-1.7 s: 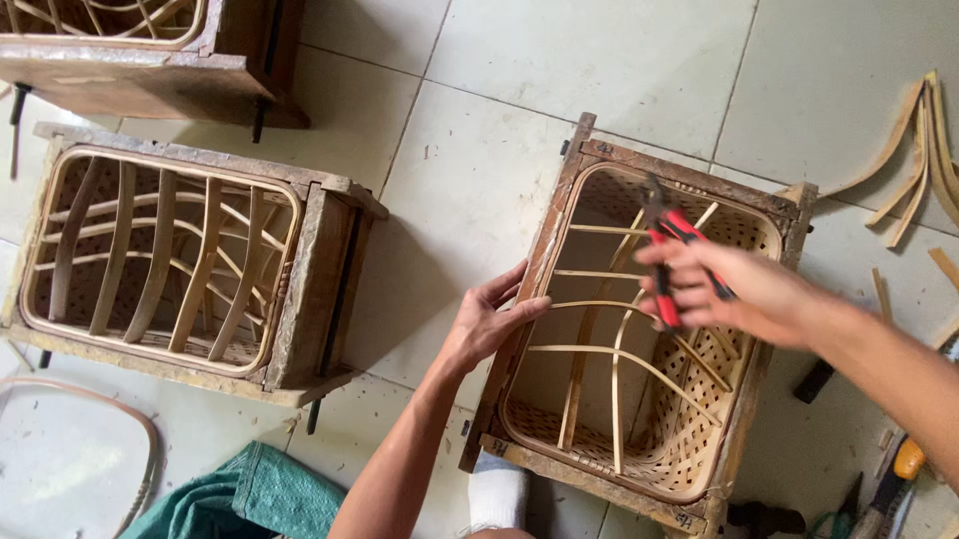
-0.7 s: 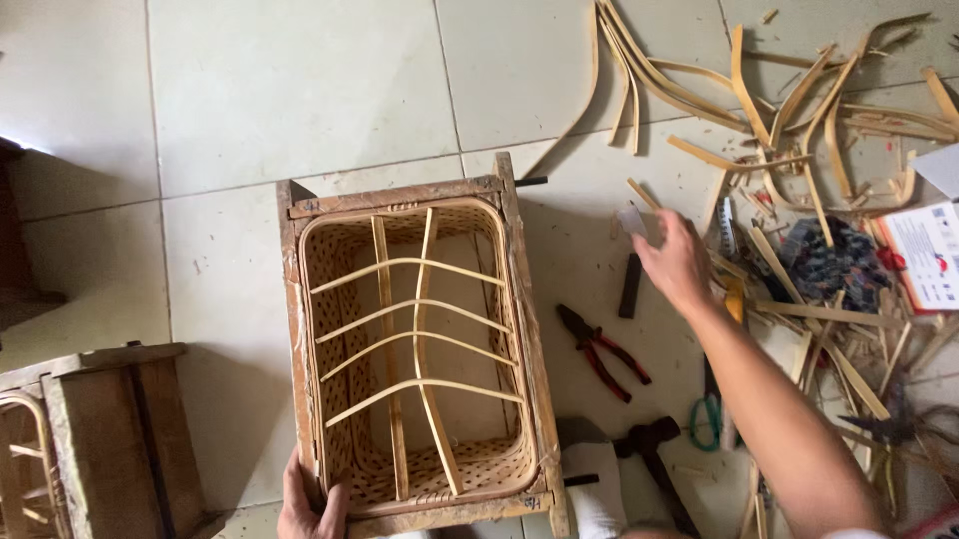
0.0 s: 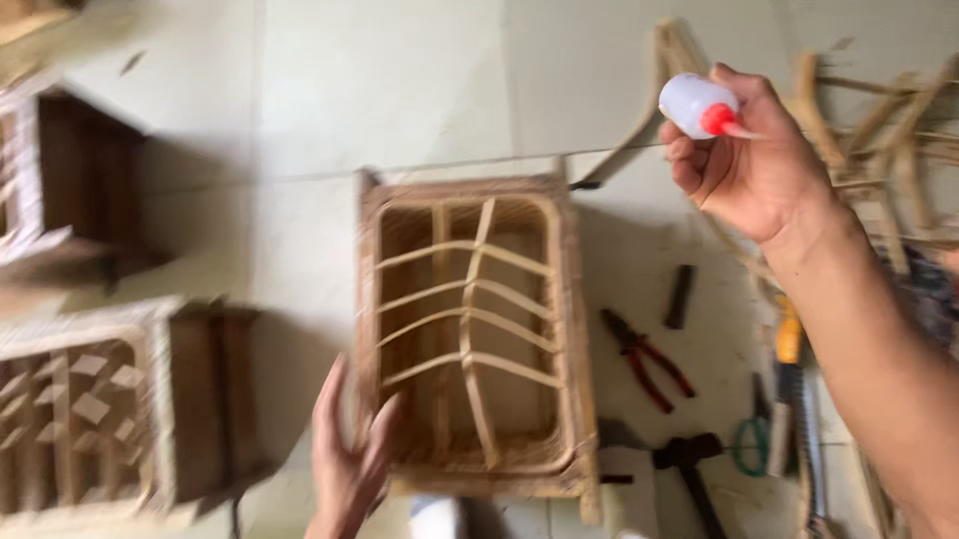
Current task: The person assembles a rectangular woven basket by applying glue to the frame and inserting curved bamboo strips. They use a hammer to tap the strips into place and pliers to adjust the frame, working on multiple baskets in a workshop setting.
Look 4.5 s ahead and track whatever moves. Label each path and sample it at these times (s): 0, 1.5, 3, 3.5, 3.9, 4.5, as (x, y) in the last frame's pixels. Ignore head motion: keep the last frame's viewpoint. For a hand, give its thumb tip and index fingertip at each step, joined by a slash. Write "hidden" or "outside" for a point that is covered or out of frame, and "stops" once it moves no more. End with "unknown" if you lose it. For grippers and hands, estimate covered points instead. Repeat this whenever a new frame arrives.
glue bottle with red nozzle: (703, 108) hidden (496, 206) stops
woven basket in wooden mold: (470, 335) (477, 381) (508, 342) stops
left hand: (390, 407)/(341, 365) outside (429, 297)/(401, 274) stops
right hand: (730, 64)/(681, 98) (470, 244)/(469, 174) (509, 228)/(504, 195) (508, 225)/(509, 205) (511, 224)/(507, 196) (500, 216)/(504, 199)

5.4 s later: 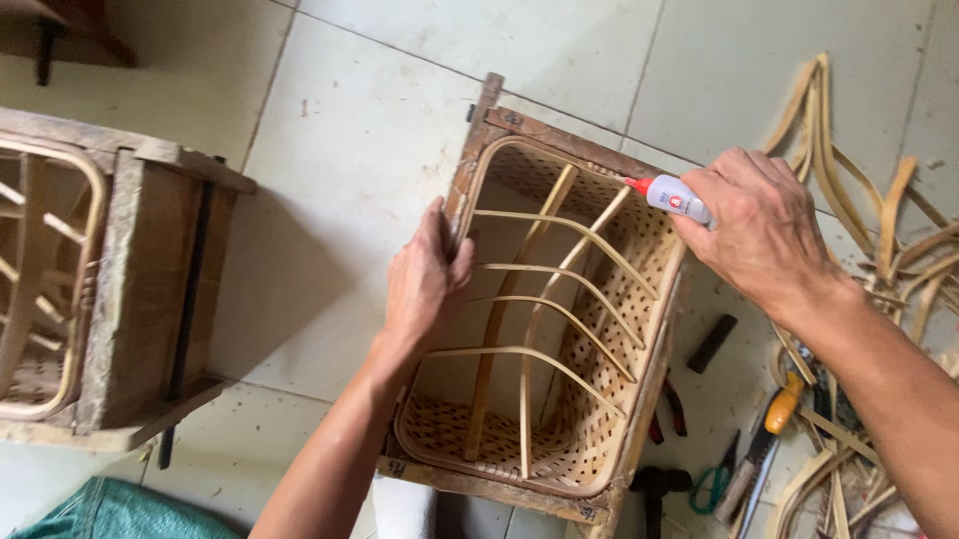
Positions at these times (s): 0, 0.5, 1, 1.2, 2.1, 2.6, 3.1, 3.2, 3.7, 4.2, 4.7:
glue bottle with red nozzle: (673, 196) (727, 216) (738, 227) (750, 240) (447, 341) (441, 356) (450, 325) (453, 315) (456, 284) (467, 273) (476, 242)
woven basket in wooden mold: (536, 317) (540, 315) (537, 315) (533, 321) (571, 298) (573, 303) (565, 304) (565, 301) (556, 311) stops
left hand: (465, 240)/(438, 200) (470, 244)/(441, 199) (463, 244)/(434, 198) (461, 243)/(443, 215) (401, 430)/(373, 394) (404, 431)/(376, 394) (398, 434)/(373, 396) (397, 432)/(372, 395) (393, 435)/(368, 400) stops
right hand: (675, 216)/(686, 190) (724, 238)/(736, 206) (741, 250)/(751, 218) (752, 263)/(766, 225) (483, 327)/(448, 307) (472, 343)/(443, 320) (477, 306)/(454, 285) (477, 295)/(456, 277) (482, 267)/(457, 251) (490, 256)/(466, 239) (500, 226)/(476, 210)

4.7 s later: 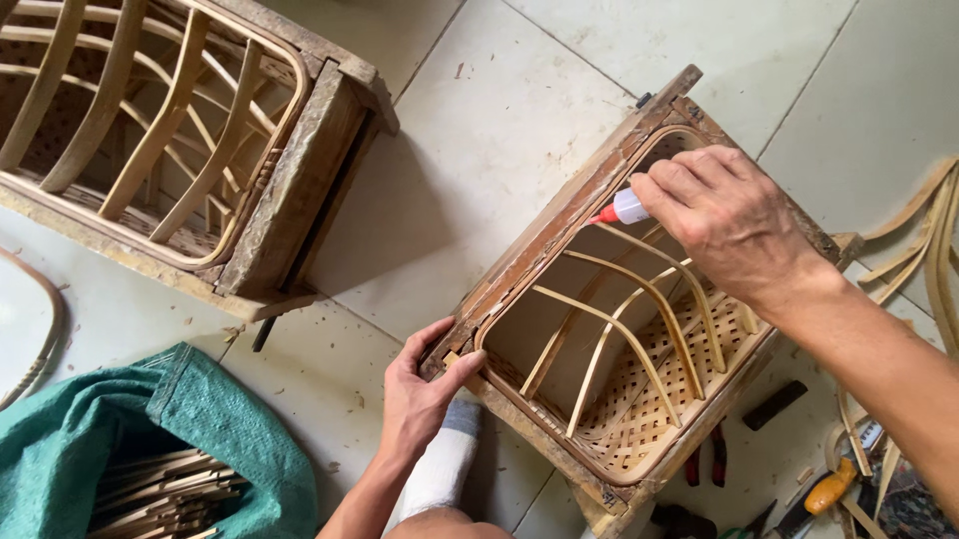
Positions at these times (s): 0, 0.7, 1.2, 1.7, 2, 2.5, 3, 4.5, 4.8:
glue bottle with red nozzle: (628, 207) (650, 176) (663, 157) (667, 143) (689, 127) (724, 111) (705, 318) (602, 341) (592, 312)
woven basket in wooden mold: (644, 305) (636, 303) (635, 299) (630, 298) (625, 302) (622, 306) (668, 250) (660, 251) (659, 250)
left hand: (476, 357)/(454, 321) (472, 353)/(451, 317) (469, 348)/(448, 313) (467, 349)/(447, 313) (464, 349)/(444, 313) (459, 357)/(431, 319) (488, 272)/(429, 226) (540, 353)/(482, 286) (541, 352)/(484, 286)
right hand: (657, 198)/(642, 175) (676, 165)/(667, 150) (691, 146)/(685, 132) (693, 130)/(692, 117) (723, 108)/(715, 99) (746, 112)/(748, 96) (700, 360)/(709, 304) (584, 356)/(627, 361) (575, 327)/(614, 329)

